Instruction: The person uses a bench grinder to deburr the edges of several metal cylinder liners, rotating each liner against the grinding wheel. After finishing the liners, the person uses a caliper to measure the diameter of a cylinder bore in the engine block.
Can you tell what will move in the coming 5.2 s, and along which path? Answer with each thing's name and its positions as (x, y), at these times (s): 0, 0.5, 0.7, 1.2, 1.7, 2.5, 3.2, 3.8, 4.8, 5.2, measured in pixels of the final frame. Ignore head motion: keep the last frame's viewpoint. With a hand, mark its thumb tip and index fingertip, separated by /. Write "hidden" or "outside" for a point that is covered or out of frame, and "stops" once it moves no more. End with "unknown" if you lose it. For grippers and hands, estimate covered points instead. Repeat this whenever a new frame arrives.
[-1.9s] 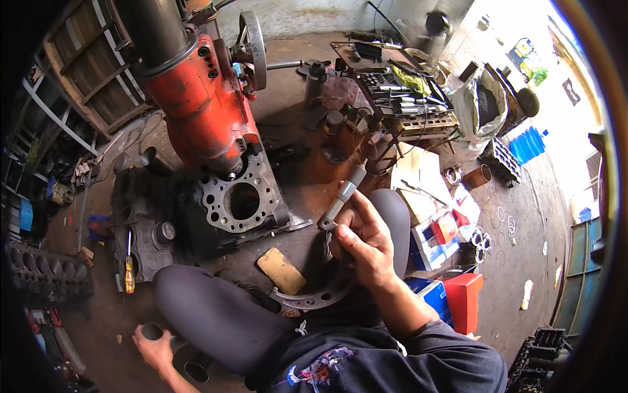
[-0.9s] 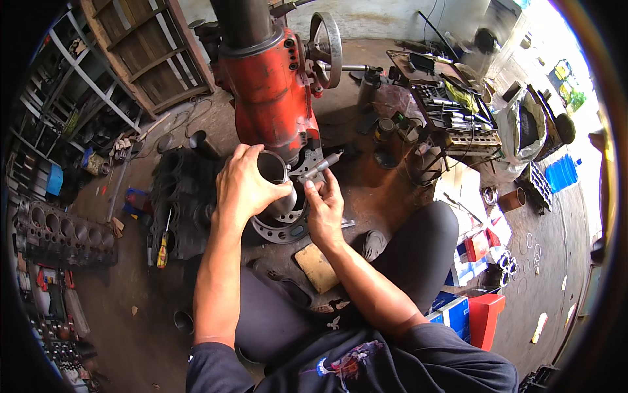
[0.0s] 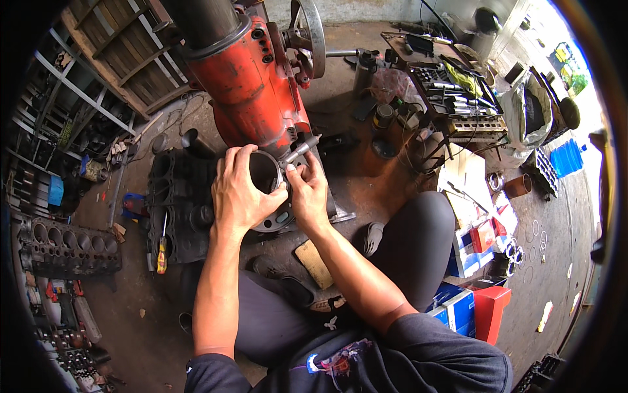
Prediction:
large outside micrometer: (289, 159) (300, 178) (297, 175) (292, 166) (306, 174) (303, 174) (297, 161) (309, 181) (305, 168) (305, 178)
right hand: (288, 168)/(303, 153) (298, 186)/(314, 172) (294, 184)/(311, 170) (291, 175)/(307, 159) (301, 183)/(318, 168) (299, 183)/(315, 166) (294, 168)/(311, 153) (305, 189)/(321, 171) (300, 179)/(319, 160) (302, 187)/(317, 170)

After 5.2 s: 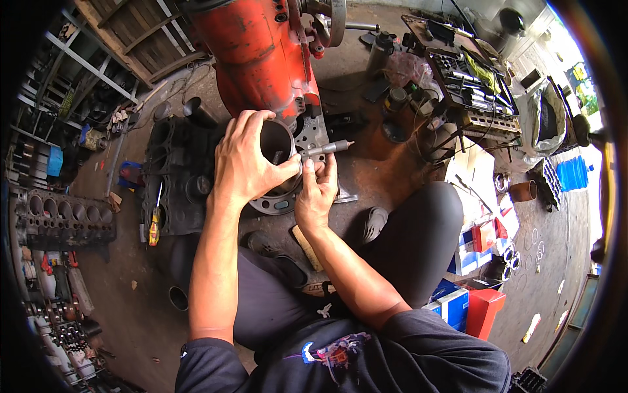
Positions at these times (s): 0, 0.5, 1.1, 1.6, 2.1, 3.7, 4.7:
large outside micrometer: (310, 153) (308, 141) (316, 162) (308, 155) (306, 146) (382, 182) (344, 223)
steel cylinder liner: (276, 145) (276, 144) (279, 149) (274, 149) (274, 148) (150, 343) (201, 328)
steel cylinder liner: (179, 298) (179, 298) (179, 298) (179, 298) (179, 298) (179, 298) (147, 306)
left hand: (288, 156)/(270, 115) (288, 155)/(270, 115) (294, 154)/(265, 116) (285, 161)/(264, 117) (283, 160)/(265, 117) (226, 305)/(197, 300) (148, 305)/(127, 301)
right hand: (307, 162)/(324, 146) (304, 149)/(324, 135) (312, 171)/(332, 155) (305, 164)/(323, 148) (304, 155)/(320, 139) (415, 169)/(423, 142) (353, 240)/(361, 181)

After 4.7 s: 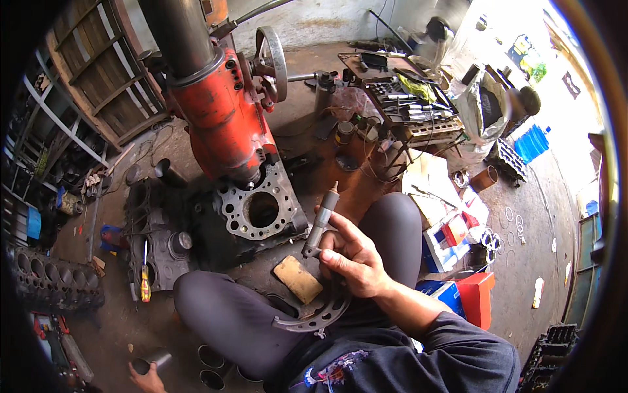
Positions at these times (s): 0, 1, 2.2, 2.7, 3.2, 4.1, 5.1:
large outside micrometer: (313, 244) (272, 193) (258, 185) (266, 197) (261, 188) (288, 184) (283, 198)
steel cylinder liner: (150, 363) (237, 203) (238, 199) (240, 200) (239, 199) (254, 189) (238, 198)
left hand: (150, 362)/(129, 360) (242, 216)/(219, 170) (247, 210)/(232, 174) (248, 211)/(234, 174) (248, 212)/(235, 174) (278, 198)/(250, 164) (255, 206)/(235, 171)
right hand: (323, 255)/(319, 208) (270, 203)/(282, 184) (257, 194)/(273, 176) (265, 207)/(278, 189) (260, 196)/(275, 182) (284, 189)/(287, 175) (282, 208)/(296, 190)

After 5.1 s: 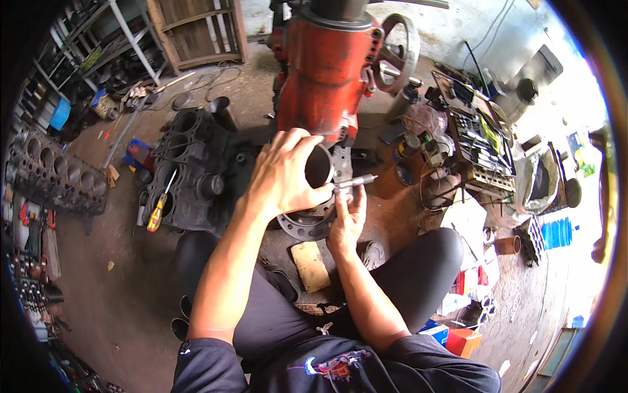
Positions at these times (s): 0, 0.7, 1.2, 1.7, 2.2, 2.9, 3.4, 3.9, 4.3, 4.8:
large outside micrometer: (341, 185) (340, 184) (343, 182) (336, 176) (335, 173) (342, 172) (338, 161) (341, 169) (344, 180) (343, 178)
left hand: (323, 182)/(317, 139) (321, 182)/(317, 139) (339, 178)/(309, 131) (318, 183)/(316, 142) stops
right hand: (338, 194)/(356, 182) (337, 193)/(355, 180) (334, 190)/(351, 179) (332, 185)/(347, 172) (332, 181)/(347, 171) (337, 180)/(351, 168) (335, 171)/(350, 159) (335, 179)/(353, 168) (338, 189)/(355, 178) (337, 188)/(354, 176)

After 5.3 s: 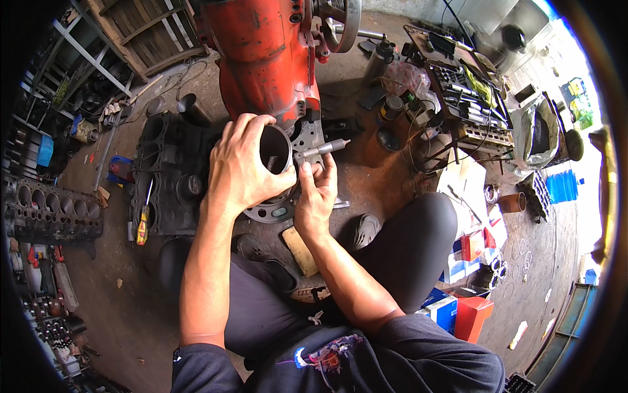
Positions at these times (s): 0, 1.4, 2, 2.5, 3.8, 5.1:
large outside micrometer: (310, 153) (306, 158) (301, 147) (307, 160) (301, 149) (297, 150)

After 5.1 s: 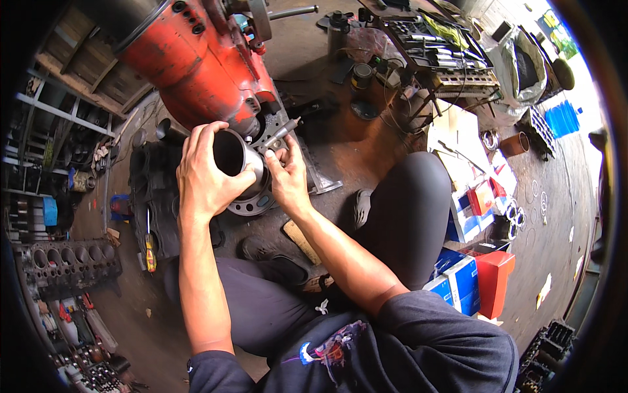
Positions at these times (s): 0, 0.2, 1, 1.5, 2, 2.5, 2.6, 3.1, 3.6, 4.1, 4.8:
large outside micrometer: (267, 144) (274, 158) (264, 153) (263, 145) (329, 180) (319, 174) (292, 193) (240, 210) (254, 201) (256, 204) (240, 195)
steel cylinder liner: (235, 157) (237, 160) (231, 161) (233, 160) (193, 180) (140, 332) (158, 327) (185, 308) (193, 309) (187, 314) (187, 314)
left hand: (242, 165)/(224, 126) (241, 163)/(223, 124) (240, 171)/(222, 127) (241, 170)/(224, 127) (199, 206)/(150, 161) (139, 328)/(121, 335) (157, 322)/(140, 329) (187, 306)/(168, 310) (199, 307)/(178, 310) (207, 336)/(199, 336) (298, 347)/(296, 344)
right hand: (266, 153)/(284, 135) (271, 168)/(291, 152) (262, 165)/(283, 145) (262, 156)/(282, 138) (342, 179)/(352, 153) (330, 184)/(338, 170) (312, 195)/(294, 194) (261, 198)/(239, 194) (255, 191)/(249, 190) (260, 193)/(250, 193) (345, 117)/(338, 93)

